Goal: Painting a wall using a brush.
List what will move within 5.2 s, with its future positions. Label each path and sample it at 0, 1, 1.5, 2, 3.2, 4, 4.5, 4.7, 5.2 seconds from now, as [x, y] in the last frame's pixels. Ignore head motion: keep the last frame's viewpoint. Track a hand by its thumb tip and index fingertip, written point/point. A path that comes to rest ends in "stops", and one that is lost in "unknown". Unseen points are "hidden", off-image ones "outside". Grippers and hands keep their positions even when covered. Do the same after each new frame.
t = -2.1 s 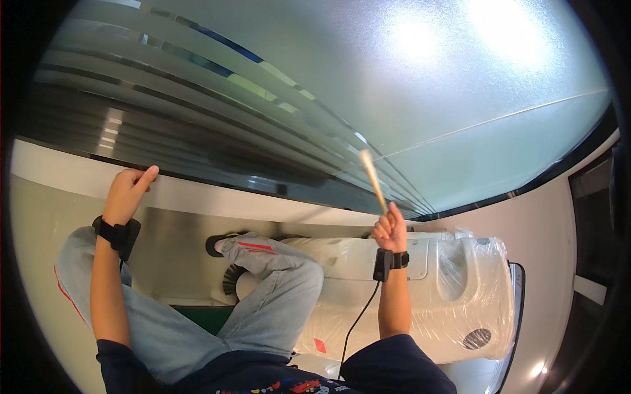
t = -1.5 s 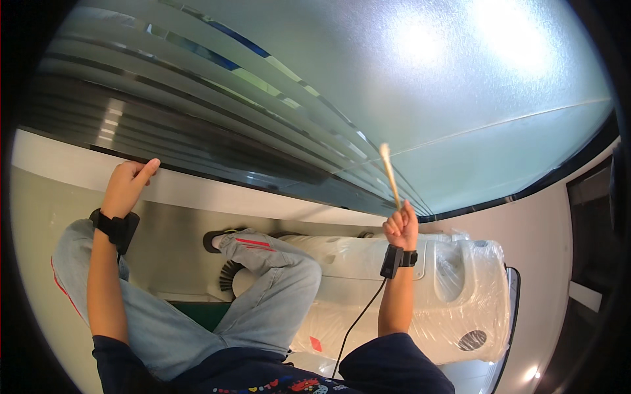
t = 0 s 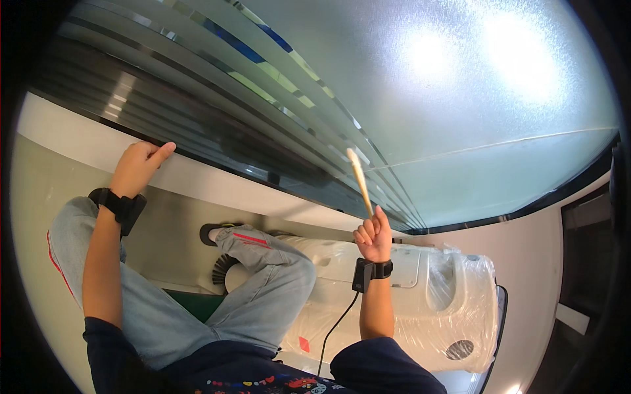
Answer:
flat wooden paintbrush with white bristles: [360, 180] [348, 175] [332, 173] [369, 170] [400, 176] [235, 187] outside hidden [155, 31]
left hand: [171, 144]/[155, 162] [172, 145]/[154, 163] [171, 141]/[150, 162] [172, 142]/[149, 164] [169, 142]/[148, 164] [242, 233]/[238, 231] [54, 95]/[67, 42] unknown
right hand: [385, 204]/[382, 226] [371, 201]/[364, 216] [350, 202]/[346, 219] [374, 203]/[364, 225] [405, 207]/[393, 225] [237, 245]/[234, 263] [242, 218]/[237, 219] [236, 210]/[230, 212] [229, 210]/[225, 212]

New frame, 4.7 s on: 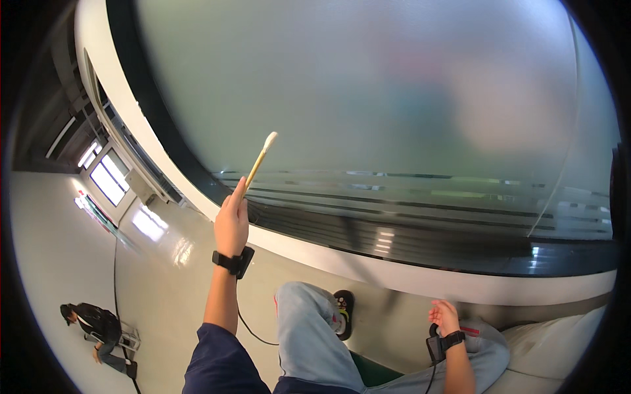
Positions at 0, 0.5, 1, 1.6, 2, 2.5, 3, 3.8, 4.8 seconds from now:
flat wooden paintbrush with white bristles: [257, 164] [294, 202] [293, 193] [273, 132] [304, 174] [238, 96] [284, 156] [297, 120] [332, 169]
left hand: [245, 201]/[245, 179] [276, 219]/[286, 202] [266, 204]/[275, 187] [253, 168]/[263, 139] [270, 186]/[282, 168] [217, 123]/[222, 106] [262, 183]/[267, 169] [266, 164]/[282, 155] [300, 204]/[310, 204]

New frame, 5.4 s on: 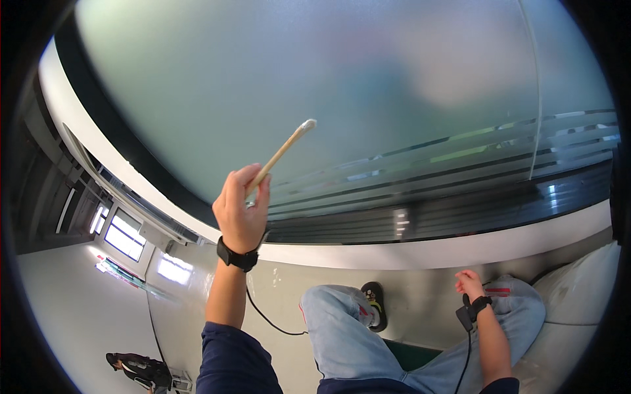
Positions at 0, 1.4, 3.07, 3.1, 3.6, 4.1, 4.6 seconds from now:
flat wooden paintbrush with white bristles: [280, 153] [292, 153] [269, 202] [267, 205] [284, 219] [304, 233] [324, 229]
left hand: [265, 172]/[256, 164] [281, 180]/[286, 177] [276, 210]/[273, 208] [272, 212]/[269, 211] [292, 228]/[290, 226] [308, 238]/[307, 236] [326, 238]/[327, 236]

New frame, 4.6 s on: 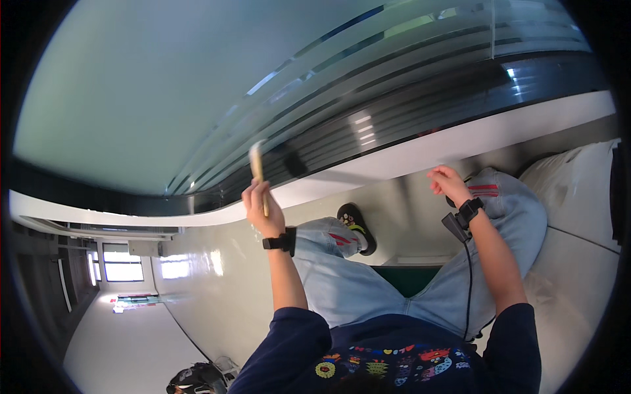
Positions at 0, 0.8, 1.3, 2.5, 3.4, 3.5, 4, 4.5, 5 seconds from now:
flat wooden paintbrush with white bristles: [258, 175] [341, 207] [279, 178] [182, 167] [183, 172] [183, 167] [152, 173] [136, 158] [149, 141]
left hand: [265, 184]/[264, 181] [328, 209]/[330, 203] [286, 188]/[288, 183] [201, 184]/[197, 173] [179, 190]/[177, 183] [175, 189]/[173, 180] [150, 187]/[148, 181] [143, 176]/[143, 166] [157, 169]/[158, 157]

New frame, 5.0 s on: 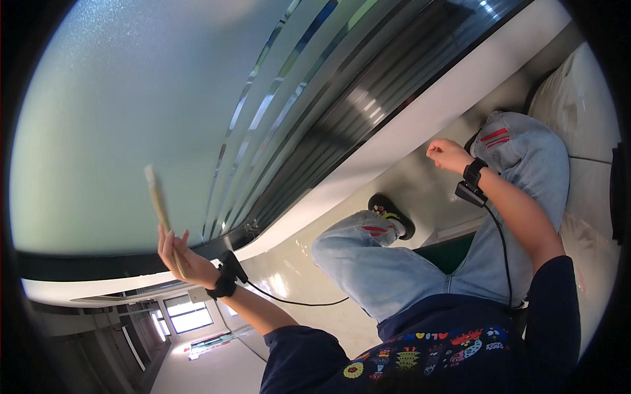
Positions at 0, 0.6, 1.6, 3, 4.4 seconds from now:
flat wooden paintbrush with white bristles: [162, 215] [188, 196] [177, 195] [420, 186] [425, 169]
left hand: [177, 234]/[174, 224] [191, 222]/[193, 213] [189, 216]/[191, 207] [431, 203]/[434, 196] [432, 216]/[431, 198]
right hand: [429, 151]/[432, 155] [429, 150]/[432, 154] [427, 151]/[429, 154] [419, 209]/[425, 206] [449, 190]/[444, 173]

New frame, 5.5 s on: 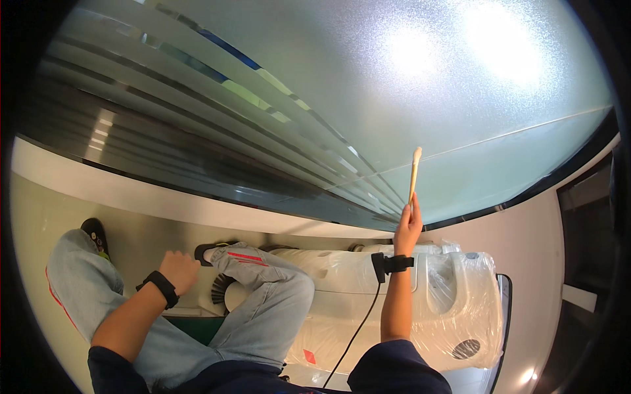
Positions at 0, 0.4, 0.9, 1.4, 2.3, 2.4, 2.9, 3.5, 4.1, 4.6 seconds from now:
flat wooden paintbrush with white bristles: [413, 178] [393, 190] [310, 202] [296, 189] [378, 185] [380, 177] [354, 187] [401, 172] [382, 175] [375, 170]
left hand: [193, 277]/[190, 267] [196, 273]/[193, 266] [197, 277]/[196, 270] [194, 284]/[193, 280] [211, 285]/[212, 272] [209, 287]/[210, 273] [207, 291]/[208, 276] [203, 293]/[207, 276] [204, 290]/[207, 275] [204, 287]/[205, 274]
right hand: [406, 206]/[413, 193] [388, 213]/[393, 203] [321, 225]/[325, 214] [294, 216]/[299, 206] [365, 209]/[378, 200] [373, 204]/[385, 192] [367, 209]/[371, 195] [394, 199]/[403, 186] [386, 200]/[393, 185] [380, 199]/[387, 183]

